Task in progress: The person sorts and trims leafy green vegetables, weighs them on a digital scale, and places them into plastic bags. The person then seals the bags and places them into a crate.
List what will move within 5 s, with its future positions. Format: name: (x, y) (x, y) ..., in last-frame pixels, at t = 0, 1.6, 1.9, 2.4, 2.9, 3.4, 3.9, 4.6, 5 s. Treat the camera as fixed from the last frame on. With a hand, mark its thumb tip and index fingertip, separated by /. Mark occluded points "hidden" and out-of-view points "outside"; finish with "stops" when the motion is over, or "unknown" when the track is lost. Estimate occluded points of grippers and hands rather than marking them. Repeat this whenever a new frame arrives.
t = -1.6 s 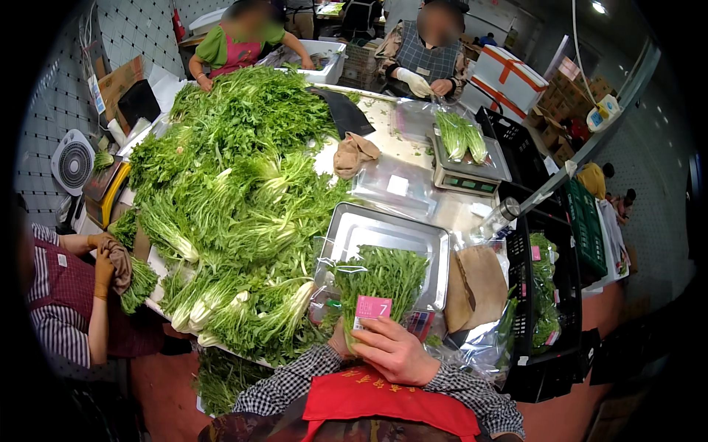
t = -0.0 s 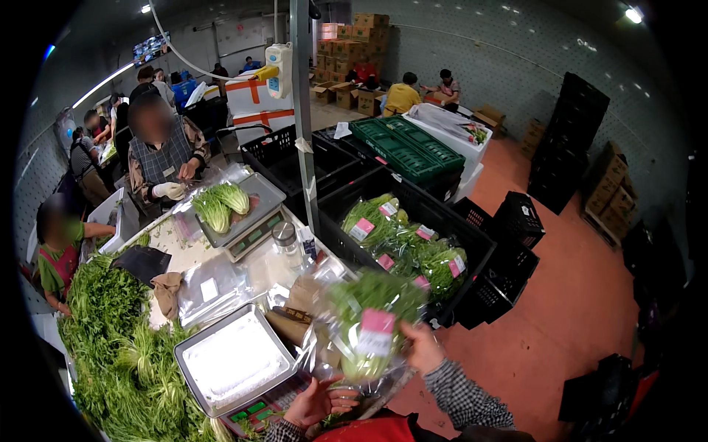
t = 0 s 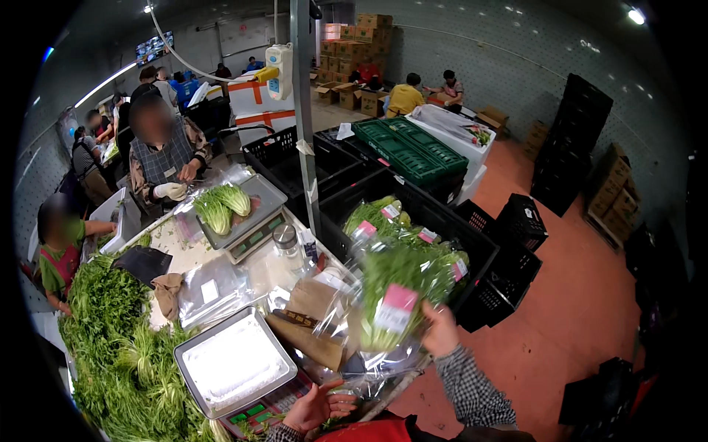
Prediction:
clear bag of greens with pink label: (393, 302) (394, 252) stops
large frilly lettuce head: (161, 404) (161, 404) (161, 404) (162, 407) (154, 409) (154, 410) (155, 419) (157, 428) (161, 432)
left hand: (316, 384)/(344, 384) (291, 414)/(302, 408) (223, 422)/(220, 418) (180, 415)/(160, 401) (176, 432)/(154, 414) (181, 421)/(186, 409) (181, 430)/(183, 416) (185, 437)/(185, 420) outside/(182, 423)
right hand: (423, 304)/(413, 301) (336, 298)/(332, 300) (268, 378)/(266, 380) (235, 413)/(234, 412) (180, 403)/(180, 394) (187, 409)/(180, 396) (189, 408)/(189, 403) (186, 421)/(188, 416) (177, 392)/(182, 399)

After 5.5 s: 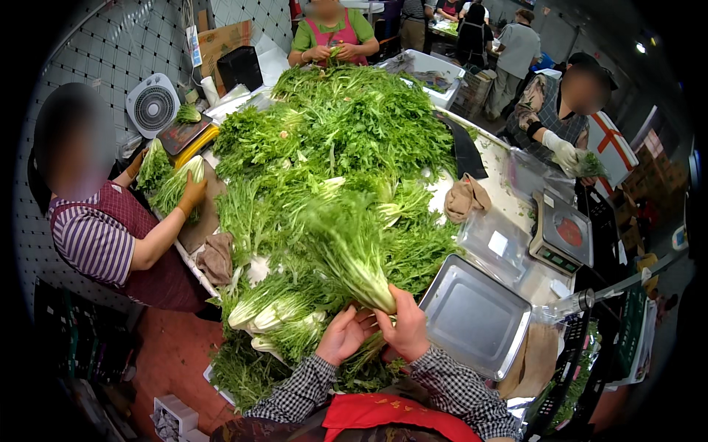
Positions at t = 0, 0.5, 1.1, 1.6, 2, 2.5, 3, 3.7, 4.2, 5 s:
large frilly lettuce head: (354, 260) (353, 281) (346, 277) (345, 287) (370, 309) (379, 325) (376, 335) (388, 347) (378, 345) (405, 262)
left hand: (350, 306)/(367, 297) (358, 308)/(363, 293) (362, 312)/(354, 291) (342, 321)/(361, 300) (353, 348)/(376, 321) (378, 354)/(368, 293) (393, 351)/(369, 291) (404, 348)/(404, 332) (381, 325)/(383, 306) (336, 296)/(350, 293)
right hand: (377, 311)/(388, 286) (376, 325)/(383, 306) (384, 314)/(388, 312) (422, 269)/(424, 263) (384, 309)/(386, 292) (381, 347)/(380, 325) (374, 364)/(385, 312) (373, 324)/(387, 329) (397, 296)/(407, 259) (418, 311)/(436, 281)

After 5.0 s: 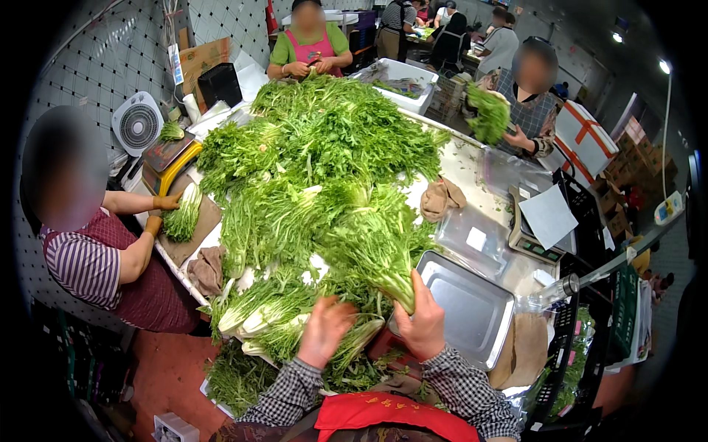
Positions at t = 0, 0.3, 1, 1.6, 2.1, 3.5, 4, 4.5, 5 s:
large frilly lettuce head: (378, 256) (357, 286) (368, 289) (361, 303) (353, 309) (332, 303) (321, 323) (327, 322) (341, 327)
left hand: (320, 296)/(334, 294) (363, 308)/(375, 301) (373, 330)/(374, 311) (357, 334)/(357, 315) (343, 338)/(345, 318) (319, 325)/(341, 321) (303, 347)/(330, 344) (309, 349)/(331, 339) (319, 353)/(338, 345)
right hand: (398, 305)/(412, 275) (372, 336)/(383, 303) (383, 331)/(393, 307) (403, 265)/(406, 262) (379, 281)/(381, 275) (364, 265)/(366, 264) (398, 248)/(396, 239) (356, 281)/(359, 278) (377, 279)/(373, 271)

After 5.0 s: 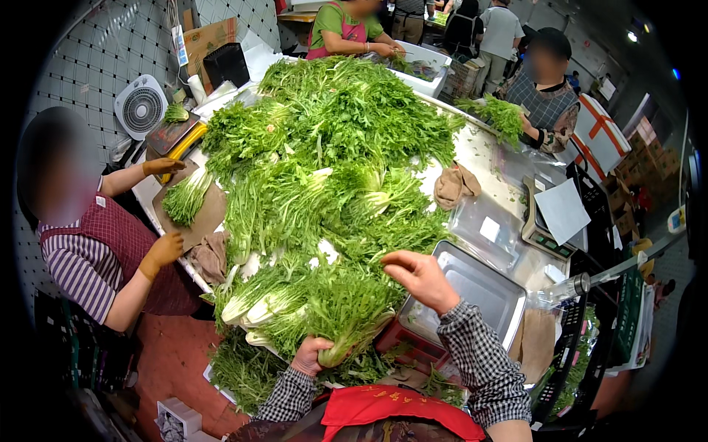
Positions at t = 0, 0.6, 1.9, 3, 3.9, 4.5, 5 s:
large frilly lettuce head: (348, 317) (351, 310) (355, 306) (343, 278) (273, 257) (342, 271) (464, 263)
left hand: (325, 344)/(345, 336) (345, 336)/(346, 320) (343, 323)/(351, 311) (352, 307)/(356, 295) (266, 285)/(288, 269) (339, 293)/(361, 282) (394, 332)/(407, 324)
right hand: (389, 270)/(385, 261) (387, 269)/(387, 255) (390, 255)/(395, 243) (370, 313)/(378, 308) (359, 282)/(372, 263) (364, 316)/(373, 289) (475, 309)/(483, 287)

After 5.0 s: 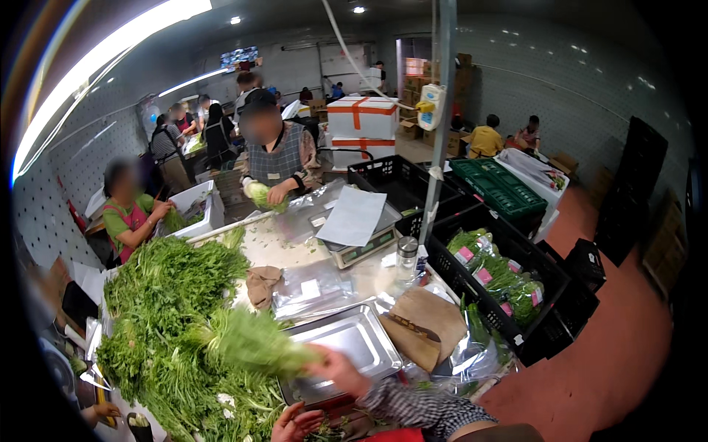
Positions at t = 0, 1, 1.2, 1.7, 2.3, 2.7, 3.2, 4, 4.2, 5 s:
large frilly lettuce head: (265, 348) (316, 420) (322, 402) (330, 366) (332, 364) (329, 360) (326, 361) (324, 360) (329, 358) (338, 361)
left hand: (290, 418)/(300, 406) (320, 420)/(287, 382) (323, 412)/(294, 382) (316, 418)/(315, 409) (294, 393)/(292, 388) (320, 377)/(313, 364) (338, 388)/(333, 369) (344, 392)/(336, 370) (343, 390)/(336, 369) (312, 429)/(299, 418)
right hand: (306, 366)/(301, 346) (310, 409)/(298, 382) (309, 381)/(307, 363) (321, 330)/(322, 321) (312, 332)/(309, 329) (315, 334)/(312, 332) (311, 328)/(313, 325) (296, 315)/(299, 315) (315, 326)/(323, 323) (325, 321)/(330, 321)

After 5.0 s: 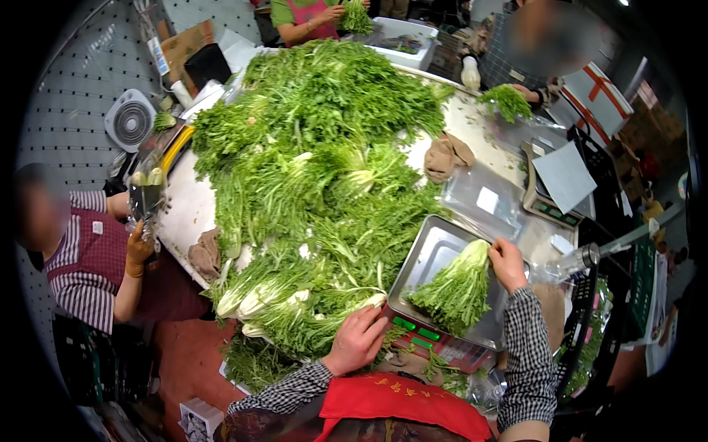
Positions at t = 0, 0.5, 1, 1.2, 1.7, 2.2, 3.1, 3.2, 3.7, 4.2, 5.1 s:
slender lettuce head with pale stem: (345, 318) (348, 312) (345, 297) (347, 299) (346, 319) (333, 321) (333, 342) (338, 344) (329, 358) (351, 300) (366, 310)
brown wiping cloth: (406, 365) (406, 365) (406, 365) (406, 365) (406, 365) (406, 365) (403, 373) (397, 366) (389, 358) (375, 370) (375, 370)
left hand: (382, 335)/(386, 317) (358, 307)/(353, 290) (343, 293)/(345, 276) (348, 296)/(347, 277) (348, 313)/(354, 295) (338, 312)/(340, 295) (349, 339)/(348, 314) (355, 344)/(353, 319) (345, 360)/(345, 332) (354, 342)/(347, 326) (338, 304)/(371, 300)
right hand: (493, 249)/(494, 252) (482, 263)/(480, 268) (442, 280)/(441, 283) (414, 284)/(415, 279) (375, 302)/(371, 283) (371, 265)/(378, 233) (416, 381)/(423, 371) (410, 373)/(419, 363) (379, 333)/(383, 323) (387, 328)/(392, 311) (408, 331)/(396, 331)

